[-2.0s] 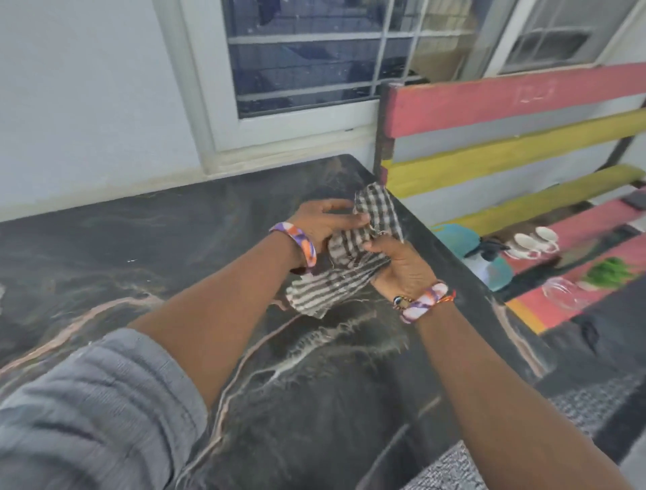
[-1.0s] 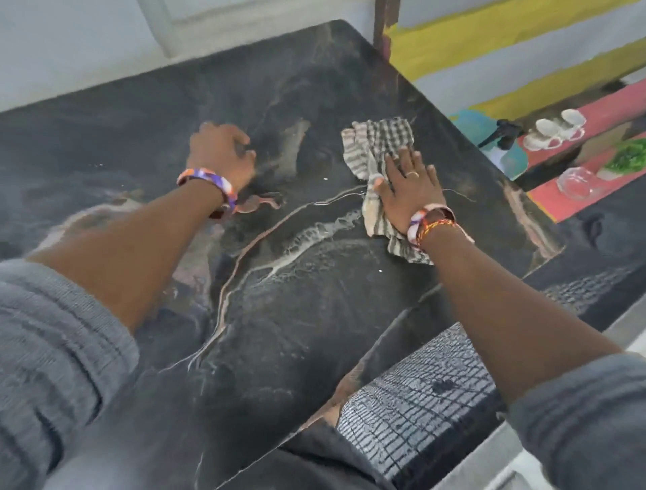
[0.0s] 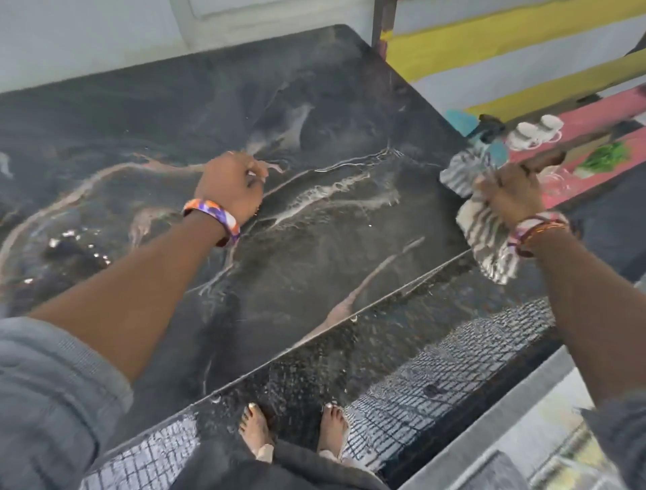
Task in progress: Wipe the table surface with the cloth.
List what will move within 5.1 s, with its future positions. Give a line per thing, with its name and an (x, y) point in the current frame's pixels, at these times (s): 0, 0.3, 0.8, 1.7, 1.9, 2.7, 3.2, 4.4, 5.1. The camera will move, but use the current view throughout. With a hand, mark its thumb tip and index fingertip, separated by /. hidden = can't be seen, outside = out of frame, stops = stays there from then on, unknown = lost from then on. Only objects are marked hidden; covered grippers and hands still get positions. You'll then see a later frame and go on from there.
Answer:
black and white checkered cloth: (478, 210) (458, 198) (200, 317) (363, 257) (339, 213) (76, 381) (217, 327) (437, 178) (312, 57)
left hand: (252, 175)/(261, 175) (225, 200)/(234, 194) (47, 302)/(62, 290) (114, 282)/(132, 272) (77, 261)/(88, 247) outside outside (230, 124)/(235, 130) (242, 76)/(245, 79)
right hand: (470, 176)/(482, 181) (446, 193)/(462, 169) (170, 322)/(166, 275) (327, 255)/(359, 230) (306, 206)/(335, 184) (86, 341)/(46, 356) (213, 338)/(202, 294) (430, 154)/(469, 154) (299, 49)/(306, 35)

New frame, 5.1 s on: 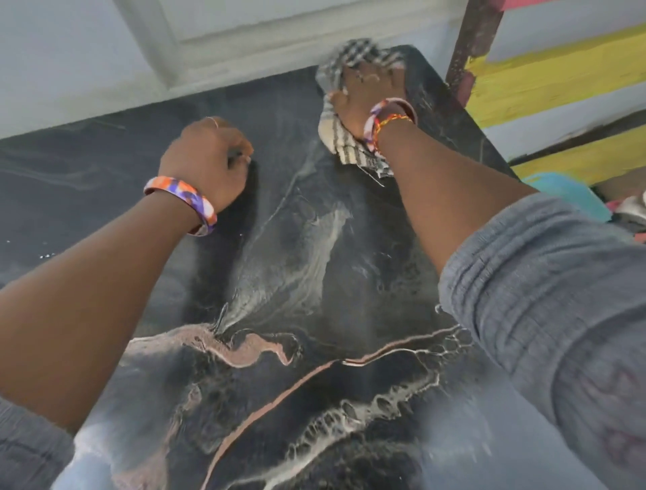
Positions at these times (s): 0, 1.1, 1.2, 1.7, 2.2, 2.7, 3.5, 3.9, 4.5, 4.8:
black and white checkered cloth: (355, 101) outside outside outside (460, 350) (78, 254) outside outside outside outside
left hand: (238, 151)/(246, 147) (177, 389)/(206, 359) (152, 380)/(180, 356) (33, 344)/(65, 316) (125, 241)/(146, 223) outside outside outside outside outside
right hand: (336, 92)/(349, 64) outside/(598, 475) outside outside (458, 309)/(515, 296) (68, 223)/(52, 205) outside outside outside outside

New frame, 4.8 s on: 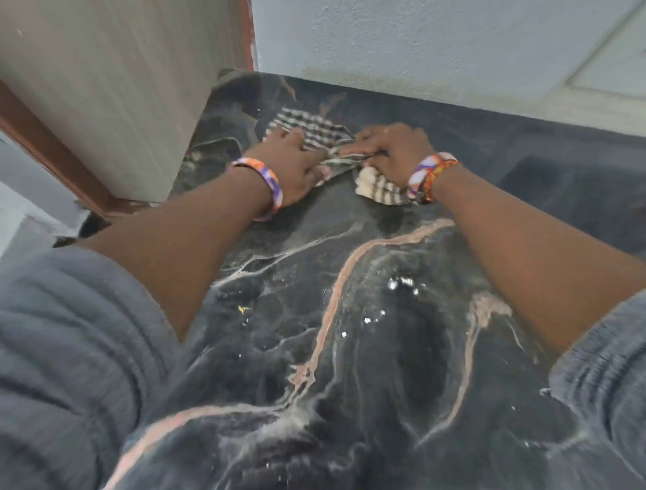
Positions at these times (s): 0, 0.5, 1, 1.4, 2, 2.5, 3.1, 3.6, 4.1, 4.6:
black and white checkered cloth: (335, 154) (465, 292) (507, 471) outside outside outside (457, 364) (187, 358) outside outside
left hand: (323, 166)/(324, 146) (466, 309)/(462, 280) (477, 489)/(473, 434) outside unknown
right hand: (366, 161)/(341, 150) (505, 307)/(472, 279) outside/(501, 452) outside outside outside (460, 329)/(484, 294) (163, 343)/(138, 311) outside outside

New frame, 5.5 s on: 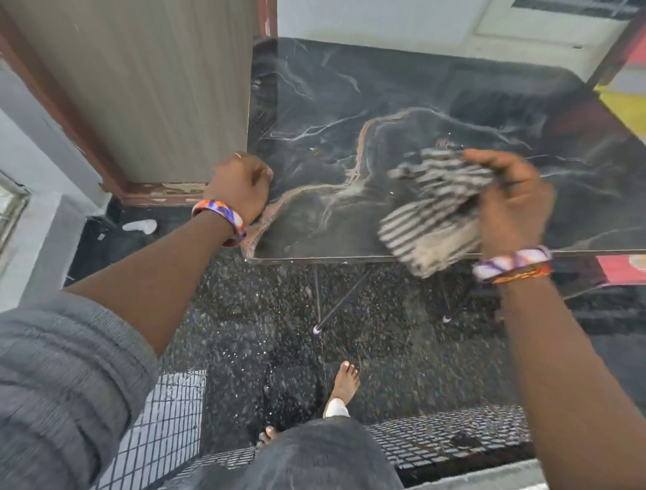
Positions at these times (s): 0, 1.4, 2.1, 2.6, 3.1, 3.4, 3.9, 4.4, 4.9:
black and white checkered cloth: (439, 207) (469, 226) outside (645, 203) (578, 123) (534, 88) (537, 108) (574, 172) (557, 213)
left hand: (264, 169)/(264, 171) (453, 196)/(458, 186) (606, 159)/(596, 145) (556, 137)/(557, 128) (530, 94)/(524, 86) (506, 78)/(499, 70) (500, 89)/(495, 83) (514, 139)/(511, 132) (465, 151)/(461, 137)
right hand: (483, 191)/(470, 151) (481, 211)/(485, 202) outside (635, 180)/outside (581, 106)/(596, 101) (532, 73)/(533, 62) (524, 107)/(510, 96) (558, 167)/(548, 151) (539, 201)/(536, 180)

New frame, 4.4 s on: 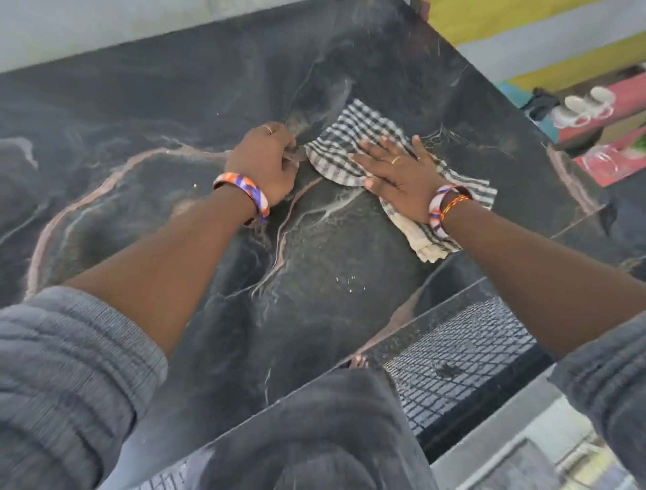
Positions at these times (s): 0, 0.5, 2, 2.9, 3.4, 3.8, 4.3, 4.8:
black and white checkered cloth: (389, 174) (365, 267) (228, 103) (27, 122) outside (62, 145) (92, 205) (29, 350)
left hand: (289, 159)/(289, 142) (201, 228)/(196, 199) (34, 150)/(33, 133) outside outside (43, 165)/(21, 143) (45, 232)/(29, 195) (4, 395)/outside
right hand: (365, 176)/(351, 151) (333, 263)/(326, 224) (240, 49)/(254, 35) outside outside (146, 136)/(86, 133) (168, 215)/(103, 204) (102, 354)/(33, 352)

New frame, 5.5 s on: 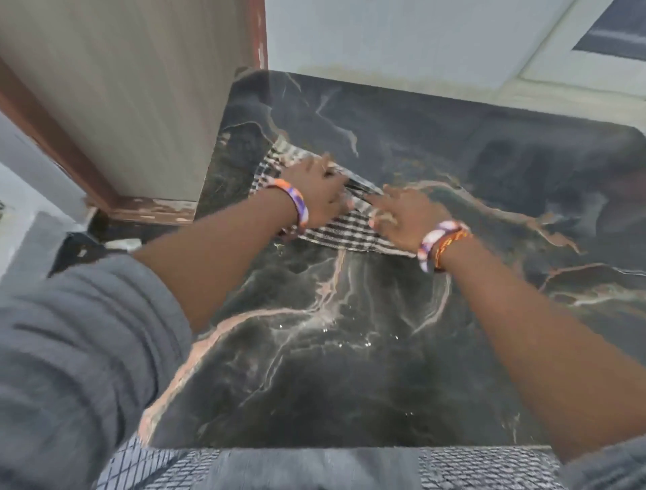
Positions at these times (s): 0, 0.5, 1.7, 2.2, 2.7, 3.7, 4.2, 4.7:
black and white checkered cloth: (338, 207) (261, 182) (206, 385) (253, 401) (450, 403) outside outside outside
left hand: (345, 202)/(337, 175) (252, 184)/(239, 154) (173, 392)/(175, 346) (236, 464)/(242, 400) (459, 442)/(457, 395) outside unknown
right hand: (374, 216)/(367, 192) (288, 184)/(282, 158) (226, 436)/(221, 376) (330, 443)/(293, 404) (524, 431)/(505, 407) outside unknown

